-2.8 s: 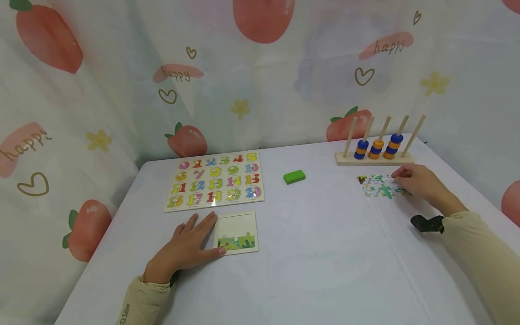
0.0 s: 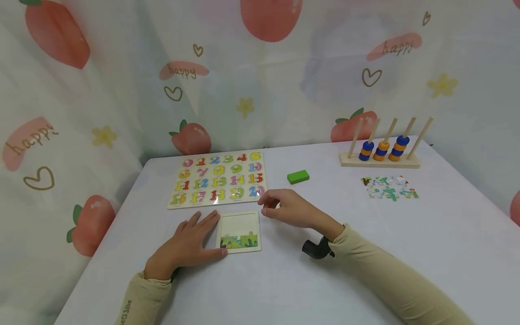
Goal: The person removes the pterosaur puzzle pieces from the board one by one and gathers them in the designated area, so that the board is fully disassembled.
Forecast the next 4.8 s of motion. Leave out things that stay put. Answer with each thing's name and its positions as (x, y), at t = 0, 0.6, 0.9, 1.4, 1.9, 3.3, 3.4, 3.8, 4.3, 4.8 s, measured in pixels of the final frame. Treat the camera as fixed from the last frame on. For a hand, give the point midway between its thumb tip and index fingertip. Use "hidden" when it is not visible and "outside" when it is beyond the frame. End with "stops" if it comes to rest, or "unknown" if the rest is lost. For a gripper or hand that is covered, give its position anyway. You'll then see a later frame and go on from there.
right hand: (270, 209) (247, 226) (243, 234) (239, 239) (238, 240) (238, 238) stops

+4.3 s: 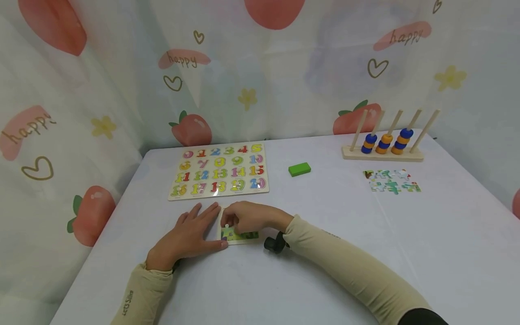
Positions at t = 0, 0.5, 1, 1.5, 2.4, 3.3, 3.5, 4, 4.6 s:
green corner jigsaw piece with dark patch: (227, 233) (226, 232) (228, 229) (238, 224) (265, 216) (294, 205) (302, 204) (318, 200) (343, 196)
right hand: (240, 229) (238, 228) (237, 221) (246, 215) (273, 207) (303, 196) (310, 194) (326, 192) (350, 187)

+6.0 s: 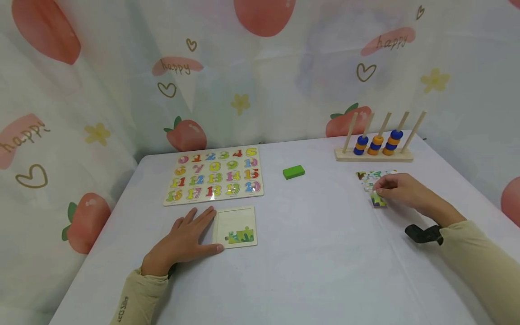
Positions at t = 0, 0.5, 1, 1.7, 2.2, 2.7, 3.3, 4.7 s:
right hand: (383, 191) (381, 193) (383, 186) (363, 182) (348, 186) (326, 191) (298, 199) (252, 227)

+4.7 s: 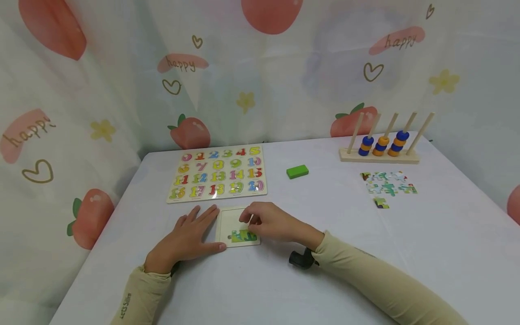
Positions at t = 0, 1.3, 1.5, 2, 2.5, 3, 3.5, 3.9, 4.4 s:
green and blue edge jigsaw piece: (238, 237) (237, 235) (237, 236) (243, 234) (254, 228) (270, 218) (287, 213) (301, 209) (322, 202)
right hand: (255, 226) (250, 230) (250, 230) (256, 227) (267, 221) (283, 212) (299, 207) (314, 203) (334, 198)

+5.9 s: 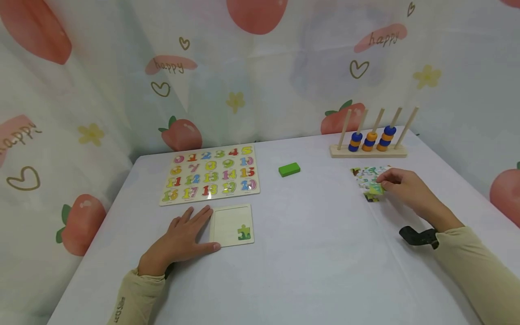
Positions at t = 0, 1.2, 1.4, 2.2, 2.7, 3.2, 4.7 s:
green and blue edge jigsaw piece: (375, 189) (388, 195) stops
right hand: (388, 182) (399, 190) (399, 189) (390, 177) (365, 179) (337, 182) (260, 219)

